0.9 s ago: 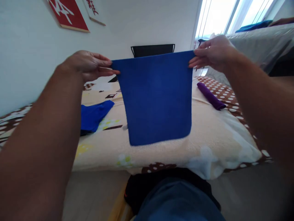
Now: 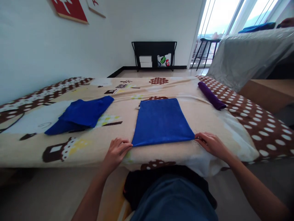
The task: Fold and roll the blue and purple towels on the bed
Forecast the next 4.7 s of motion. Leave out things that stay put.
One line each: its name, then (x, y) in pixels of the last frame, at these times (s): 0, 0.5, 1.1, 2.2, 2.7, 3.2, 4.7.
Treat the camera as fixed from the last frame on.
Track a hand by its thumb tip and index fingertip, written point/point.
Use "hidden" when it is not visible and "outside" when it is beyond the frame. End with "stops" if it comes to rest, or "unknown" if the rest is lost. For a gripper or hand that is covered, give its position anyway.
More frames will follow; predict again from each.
left hand: (129, 148)/(134, 147) (148, 131)/(152, 127) (147, 149)/(144, 135) (146, 105)/(144, 102) (159, 113)/(159, 108) (150, 142)/(150, 131) (132, 151)/(138, 147)
right hand: (197, 140)/(195, 140) (178, 129)/(176, 128) (182, 143)/(183, 131) (169, 103)/(172, 99) (160, 112)/(160, 108) (175, 140)/(171, 130) (196, 145)/(190, 140)

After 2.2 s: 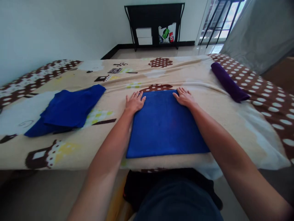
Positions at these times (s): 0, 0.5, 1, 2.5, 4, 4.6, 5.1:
left hand: (144, 97)/(142, 92) (161, 107)/(161, 101) (150, 148)/(150, 134) (127, 160)/(134, 157) (128, 152)/(132, 149) (125, 151)/(129, 146) (128, 158)/(130, 153)
right hand: (174, 93)/(177, 88) (163, 107)/(162, 100) (181, 147)/(177, 132) (209, 153)/(201, 147) (204, 144)/(199, 140) (204, 146)/(198, 139) (205, 155)/(202, 148)

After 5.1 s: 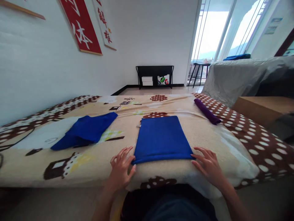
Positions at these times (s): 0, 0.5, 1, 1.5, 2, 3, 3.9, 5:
left hand: (134, 163)/(136, 160) (152, 166)/(160, 157) (144, 166)/(147, 154) (132, 161)/(135, 157) (133, 159)/(135, 159) (158, 162)/(160, 150) (158, 157)/(161, 149) (136, 167)/(144, 158)
right hand: (193, 161)/(191, 157) (173, 165)/(162, 157) (186, 164)/(182, 151) (194, 155)/(191, 154) (194, 153)/(193, 154) (173, 159)/(170, 149) (168, 157)/(166, 147) (195, 158)/(188, 152)

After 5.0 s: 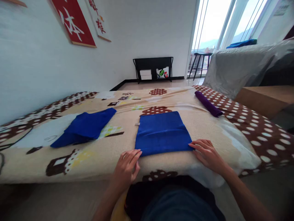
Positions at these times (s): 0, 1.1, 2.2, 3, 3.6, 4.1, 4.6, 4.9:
left hand: (136, 162)/(143, 153) (160, 154)/(166, 146) (163, 146)/(165, 139) (150, 138)/(151, 132) (137, 158)/(143, 150) (137, 155)/(143, 149) (137, 155)/(143, 149) (139, 148)/(142, 144)
right hand: (195, 151)/(188, 145) (173, 153)/(166, 148) (166, 146)/(163, 140) (175, 134)/(175, 129) (192, 150)/(185, 145) (191, 148)/(185, 144) (191, 149)/(185, 144) (190, 144)/(184, 141)

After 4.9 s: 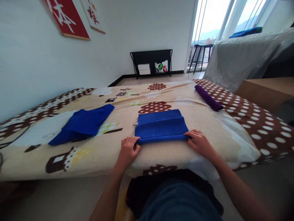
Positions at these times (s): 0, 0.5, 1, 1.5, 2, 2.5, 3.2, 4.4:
left hand: (137, 144)/(141, 140) (135, 151)/(140, 146) (157, 153)/(162, 141) (148, 143)/(147, 137) (149, 137)/(149, 131) (159, 136)/(161, 130) (141, 120)/(141, 117) (151, 126)/(153, 119)
right hand: (189, 139)/(183, 136) (191, 142)/(186, 141) (173, 150)/(166, 142) (184, 137)/(183, 132) (173, 133)/(173, 128) (164, 133)/(164, 129) (181, 115)/(181, 112) (170, 122)/(169, 116)

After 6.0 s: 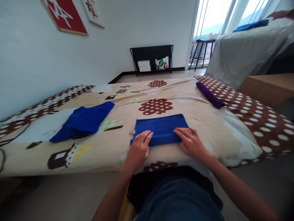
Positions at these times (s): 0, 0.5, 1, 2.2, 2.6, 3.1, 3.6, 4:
left hand: (145, 145)/(154, 134) (160, 150)/(164, 137) (148, 146)/(148, 135) (156, 143)/(162, 137) (143, 140)/(144, 135) (143, 133)/(143, 129) (137, 143)/(141, 135) (153, 133)/(158, 125)
right hand: (183, 141)/(174, 132) (174, 147)/(167, 138) (180, 142)/(178, 130) (169, 142)/(162, 137) (180, 136)/(179, 131) (180, 130)/(179, 127) (190, 138)/(183, 132) (175, 133)/(169, 123)

